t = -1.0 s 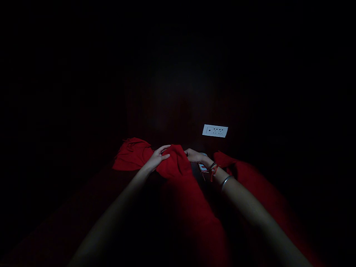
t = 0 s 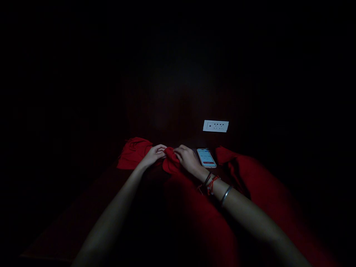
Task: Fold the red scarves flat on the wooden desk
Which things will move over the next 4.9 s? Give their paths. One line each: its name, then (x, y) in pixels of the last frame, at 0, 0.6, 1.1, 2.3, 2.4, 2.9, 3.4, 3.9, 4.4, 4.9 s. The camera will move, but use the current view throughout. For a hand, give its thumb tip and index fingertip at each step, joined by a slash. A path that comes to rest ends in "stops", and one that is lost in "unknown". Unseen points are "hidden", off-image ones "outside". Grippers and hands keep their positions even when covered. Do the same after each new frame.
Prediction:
red fringed scarf: (195, 208) (193, 208) (193, 203) (190, 200) (191, 199) (183, 195) (193, 206) (196, 215) (198, 223) (197, 222)
left hand: (167, 154)/(167, 150) (168, 154)/(168, 151) (166, 153)/(165, 151) (163, 146)/(163, 148) (163, 146)/(164, 148) (154, 159)/(154, 158) (169, 173)/(166, 164) (166, 171)/(166, 162) (160, 180)/(169, 174) (156, 182)/(164, 179)
right hand: (175, 154)/(172, 153) (174, 154)/(172, 154) (182, 147)/(179, 147) (181, 142)/(180, 133) (176, 153)/(177, 136) (174, 147)/(176, 140) (171, 177)/(171, 170) (168, 202)/(171, 181) (174, 205)/(175, 182) unknown

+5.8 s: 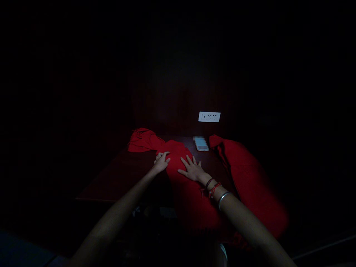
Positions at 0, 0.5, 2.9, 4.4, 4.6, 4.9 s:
left hand: (169, 158)/(169, 153) (167, 153)/(169, 151) (166, 149)/(160, 145) (172, 154)/(170, 151) unknown

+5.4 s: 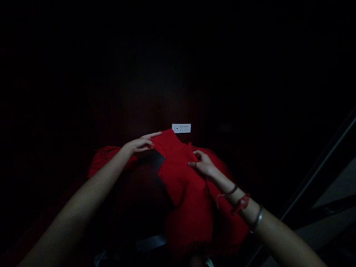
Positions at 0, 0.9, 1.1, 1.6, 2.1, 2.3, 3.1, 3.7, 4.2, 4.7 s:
red fringed scarf: (186, 189) (218, 178) (217, 178) (218, 188) (218, 191) (219, 190) (219, 188) (217, 189) (220, 183) (224, 183)
left hand: (154, 146)/(161, 133) (188, 141)/(191, 131) (188, 141)/(191, 133) (191, 144)/(190, 140) (195, 154)/(194, 154) (196, 151)/(196, 151) (196, 149)/(198, 142) (199, 155)/(200, 150) (214, 188)/(219, 180) (213, 191)/(217, 190)
right hand: (189, 164)/(190, 155) (219, 150)/(217, 148) (218, 151)/(216, 149) (203, 157)/(207, 148) (208, 157)/(211, 151) (208, 153)/(212, 147) (207, 147)/(207, 142) unknown

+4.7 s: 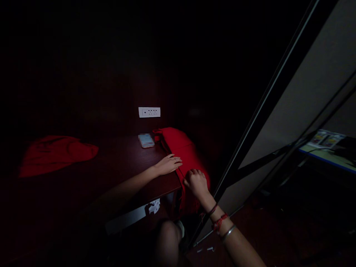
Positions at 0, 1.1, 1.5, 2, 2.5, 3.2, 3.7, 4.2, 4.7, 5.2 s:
left hand: (178, 168)/(183, 166) (180, 170)/(183, 161) (184, 170)/(186, 161) (182, 169)/(183, 159) (184, 171)/(184, 161) (183, 173)/(184, 164) (158, 178)/(161, 167) (85, 166)/(80, 162) (65, 165)/(54, 161) (51, 166)/(35, 162)
right hand: (185, 178)/(188, 173) (185, 170)/(191, 162) (189, 162)/(193, 156) (198, 153)/(195, 152) (196, 155)/(194, 152) (190, 164)/(190, 157) (170, 160)/(173, 155) (128, 162)/(130, 157) (111, 156)/(113, 150) (90, 152)/(89, 152)

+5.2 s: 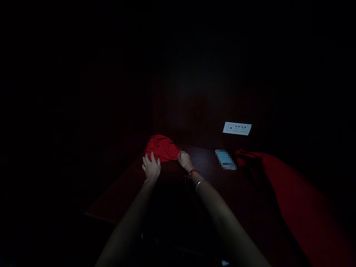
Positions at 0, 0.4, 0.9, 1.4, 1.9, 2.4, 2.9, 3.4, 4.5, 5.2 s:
red fringed scarf: (162, 148) (179, 163) (188, 170) (192, 174) (197, 171) (197, 177) (197, 178) (202, 186) stops
left hand: (158, 159)/(152, 153) (165, 159)/(158, 151) (176, 169)/(177, 164) (182, 170)/(182, 169) (176, 169)/(177, 169) (180, 177)/(180, 174) (179, 167)/(180, 169) (194, 187)/(194, 184) (196, 188)/(196, 183) (196, 182)/(197, 183)
right hand: (179, 156)/(178, 156) (217, 159)/(214, 161) (209, 179)/(209, 170) (207, 178)/(208, 163) (223, 149)/(220, 153) (235, 165)/(233, 162) (224, 169)/(223, 169) (221, 186)/(219, 178) (215, 179)/(211, 180) (211, 186)/(209, 190)

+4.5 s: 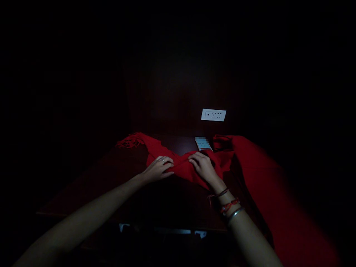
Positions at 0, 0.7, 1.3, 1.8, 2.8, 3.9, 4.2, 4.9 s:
red fringed scarf: (180, 165) (178, 166) (178, 165) (181, 164) (183, 167) (184, 167) (183, 167) (184, 180)
left hand: (173, 171)/(173, 168) (171, 166)/(174, 167) (168, 159)/(170, 161) (169, 157)/(170, 159) (177, 156)/(178, 153) (161, 158)/(160, 162) (173, 160)/(169, 161) (180, 168)/(173, 170)
right hand: (190, 161)/(187, 162) (186, 168)/(185, 172) (204, 158)/(204, 161) (207, 155)/(207, 157) (189, 150)/(188, 153) (207, 148)/(209, 148) unknown

